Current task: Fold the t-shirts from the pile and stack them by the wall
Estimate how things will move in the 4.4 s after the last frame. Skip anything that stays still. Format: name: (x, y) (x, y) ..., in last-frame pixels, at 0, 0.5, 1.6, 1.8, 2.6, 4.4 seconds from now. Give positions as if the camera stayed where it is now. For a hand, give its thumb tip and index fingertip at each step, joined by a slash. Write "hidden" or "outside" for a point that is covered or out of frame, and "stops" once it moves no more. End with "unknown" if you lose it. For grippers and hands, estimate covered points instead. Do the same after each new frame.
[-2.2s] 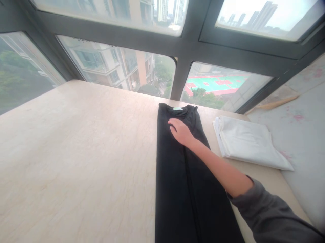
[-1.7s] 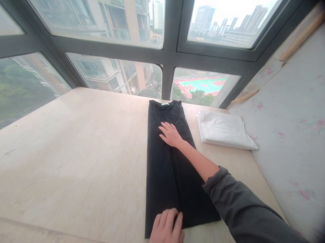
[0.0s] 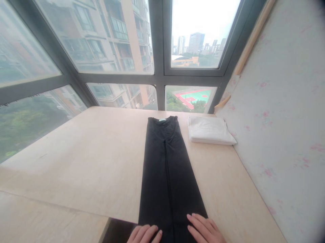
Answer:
black t-shirt: (168, 169) (169, 174) (167, 160) (166, 156) (166, 156) (169, 182)
right hand: (199, 234)/(189, 228) (209, 199)/(201, 194) (184, 149)/(180, 143) (175, 159)/(171, 153) (176, 176)/(173, 164) (212, 189)/(211, 174)

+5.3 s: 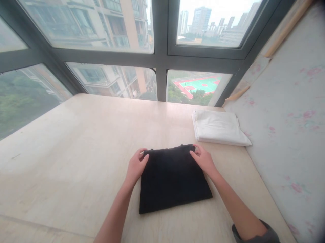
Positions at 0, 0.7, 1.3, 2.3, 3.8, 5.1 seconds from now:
black t-shirt: (173, 178) (173, 176) (173, 176) (172, 175) (180, 185) (214, 121)
left hand: (149, 155)/(147, 151) (146, 155)/(146, 151) (147, 154)/(146, 151) (146, 154)/(146, 148) (153, 167)/(148, 159) (201, 126)/(195, 118)
right hand: (191, 151)/(192, 146) (191, 153)/(194, 141) (193, 150)/(190, 144) (190, 145)/(189, 140) (207, 166)/(202, 158) (226, 123)/(226, 119)

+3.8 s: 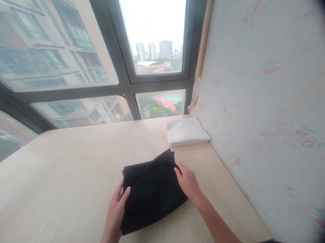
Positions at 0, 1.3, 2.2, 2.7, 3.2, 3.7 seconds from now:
black t-shirt: (152, 192) (180, 128) (184, 130) stops
left hand: (128, 185)/(126, 179) (171, 135)/(166, 129) (161, 208)/(165, 212) (161, 207)/(165, 207) (161, 207)/(164, 207) (161, 208)/(163, 211)
right hand: (177, 168)/(173, 162) (190, 127)/(191, 124) (165, 209)/(165, 216) (165, 206)/(162, 210) (166, 208)/(161, 208) (167, 208)/(164, 211)

